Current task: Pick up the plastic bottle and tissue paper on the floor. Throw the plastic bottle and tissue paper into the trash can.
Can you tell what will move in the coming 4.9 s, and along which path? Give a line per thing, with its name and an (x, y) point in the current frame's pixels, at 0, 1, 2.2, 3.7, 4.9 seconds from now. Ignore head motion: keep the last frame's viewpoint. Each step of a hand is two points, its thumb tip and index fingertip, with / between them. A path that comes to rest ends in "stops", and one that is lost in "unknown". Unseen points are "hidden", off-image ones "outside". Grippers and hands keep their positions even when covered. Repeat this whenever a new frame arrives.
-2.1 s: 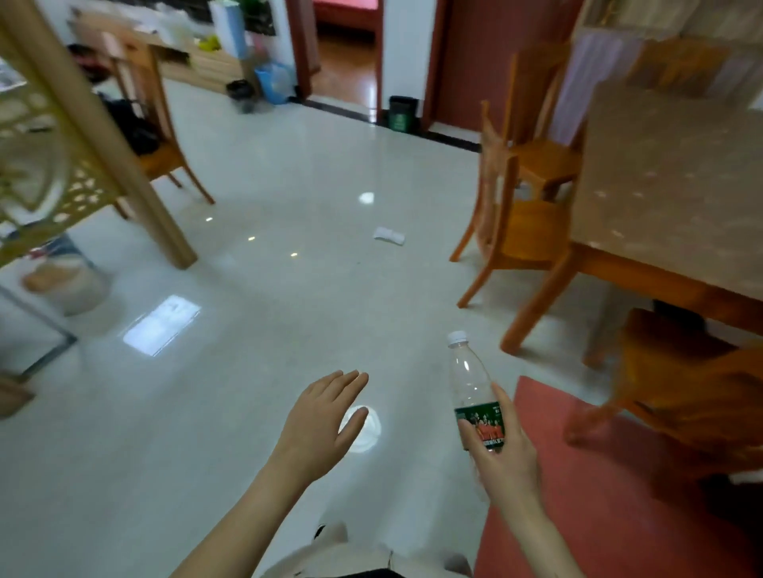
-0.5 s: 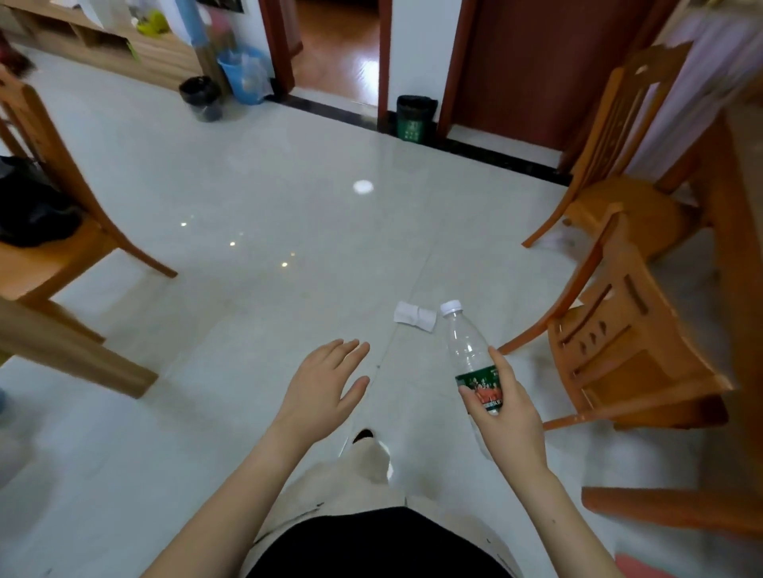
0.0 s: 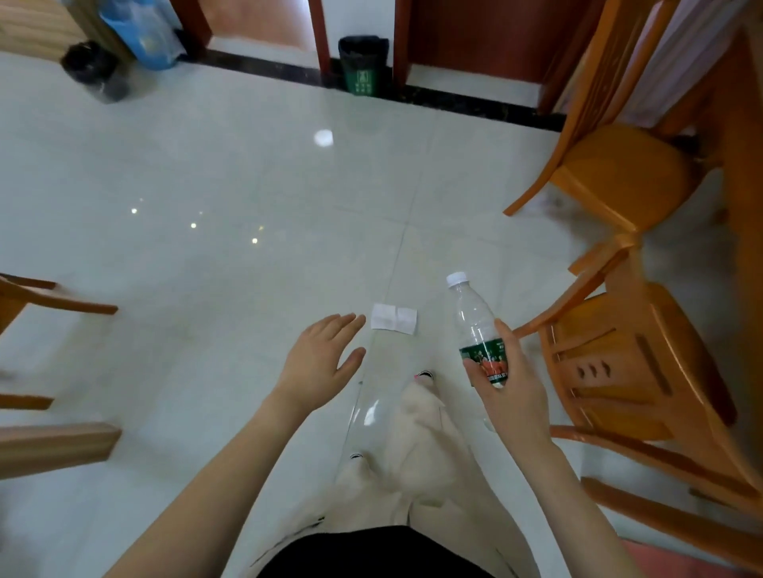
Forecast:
clear plastic bottle with green label: (479, 340) (420, 300) (442, 239) (388, 18) outside
white tissue paper: (393, 318) (393, 318) (414, 242) (333, 37) outside
left hand: (360, 348)/(359, 318) (394, 312)/(386, 298) (401, 244)/(398, 241) (315, 43)/(314, 37) outside
right hand: (469, 363)/(498, 323) (417, 309)/(427, 294) (436, 244)/(452, 230) (383, 31)/outside outside

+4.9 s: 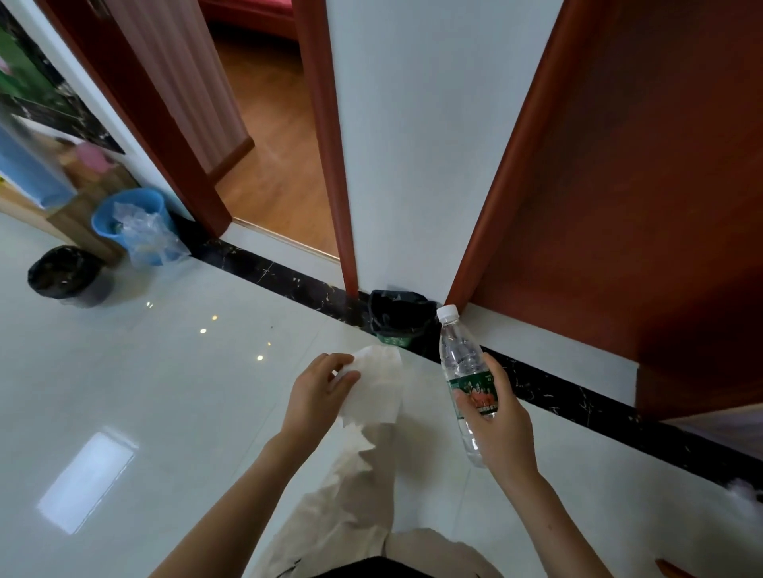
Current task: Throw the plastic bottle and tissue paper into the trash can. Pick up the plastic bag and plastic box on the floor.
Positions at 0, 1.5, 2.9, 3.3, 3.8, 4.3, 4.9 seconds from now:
clear plastic bottle with green label: (469, 381) (414, 309) hidden hidden hidden hidden hidden
white tissue paper: (373, 384) (386, 311) hidden hidden hidden hidden hidden
left hand: (354, 371)/(354, 363) (383, 310)/(377, 297) (381, 278)/(378, 267) (388, 207)/(386, 194) (377, 230)/(398, 230) (468, 308)/(495, 316) (732, 441)/(746, 448)
right hand: (456, 395)/(481, 355) (411, 316)/(420, 300) (411, 280)/(418, 271) (436, 216)/(447, 207) (430, 283)/(456, 283) (493, 440)/(529, 460) outside

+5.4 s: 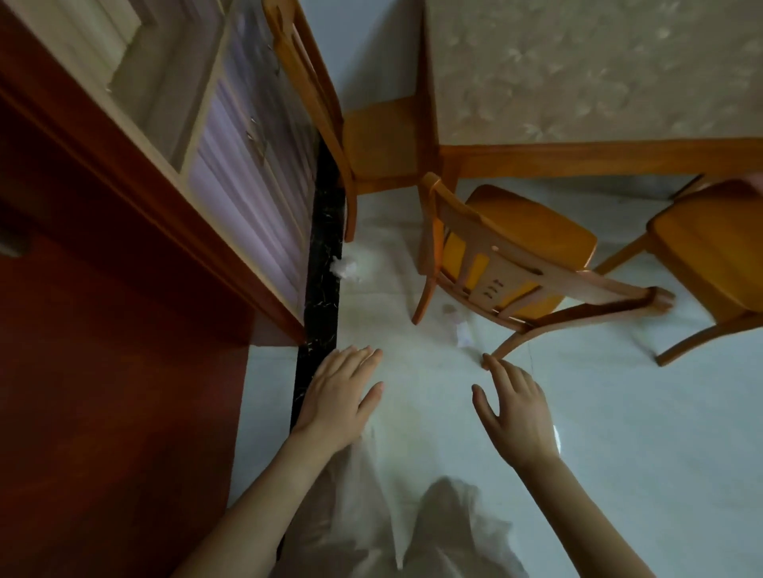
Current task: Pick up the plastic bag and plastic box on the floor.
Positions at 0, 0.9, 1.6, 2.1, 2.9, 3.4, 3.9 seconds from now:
crumpled clear plastic bag: (345, 269) (345, 269) (345, 269) (345, 269) (345, 269) (359, 317) (340, 326)
translucent plastic box: (460, 329) (460, 329) (428, 349) (395, 322) (398, 307) (398, 331) (395, 332)
left hand: (380, 382)/(378, 352) (371, 315)/(368, 309) (372, 322)/(370, 314) (361, 313)/(361, 303) (359, 280)/(352, 264) (360, 327)/(358, 315) (342, 333)/(334, 317)
right hand: (478, 388)/(488, 362) (442, 327)/(457, 316) (421, 349)/(428, 337) (392, 326)/(395, 312) (391, 308)/(395, 295) (391, 330)/(396, 317) (382, 330)/(388, 313)

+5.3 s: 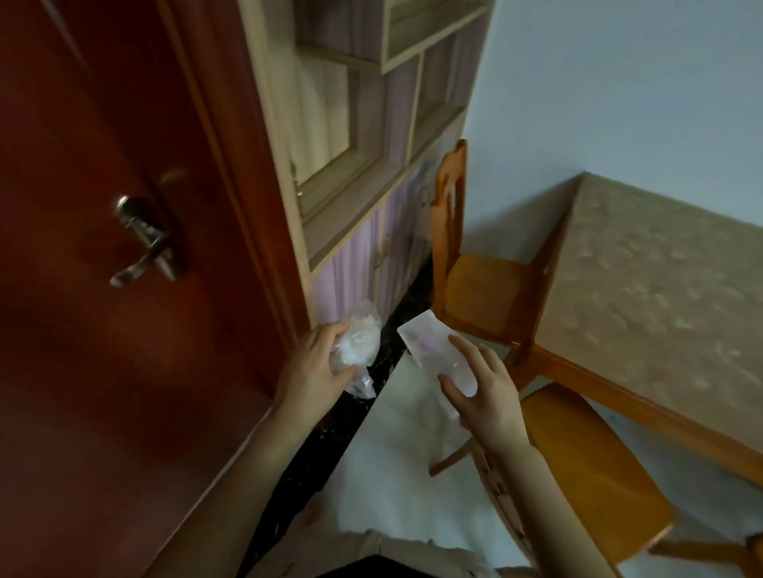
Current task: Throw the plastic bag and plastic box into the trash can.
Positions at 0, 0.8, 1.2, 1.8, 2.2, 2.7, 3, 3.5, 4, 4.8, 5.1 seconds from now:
crumpled clear plastic bag: (358, 343) outside hidden outside outside outside outside outside hidden hidden hidden
translucent plastic box: (436, 355) outside outside outside outside outside outside outside outside stops
left hand: (354, 369)/(347, 332) outside unknown
right hand: (442, 374)/(452, 338) outside outside outside outside outside outside outside outside unknown

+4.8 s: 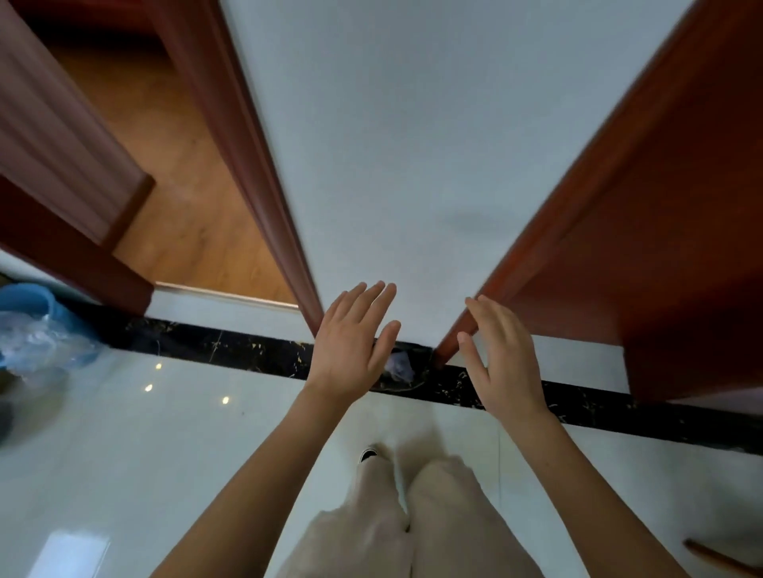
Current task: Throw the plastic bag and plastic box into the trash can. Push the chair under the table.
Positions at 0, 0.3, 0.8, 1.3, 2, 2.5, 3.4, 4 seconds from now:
wooden chair with slatted back: (727, 558) (727, 558) (727, 558) (727, 558) (727, 558) (727, 558) outside outside
left hand: (392, 320)/(390, 290) (414, 387)/(417, 345) outside/(473, 546) outside outside outside outside outside
right hand: (463, 330)/(468, 303) (505, 420)/(512, 377) outside outside outside outside outside outside

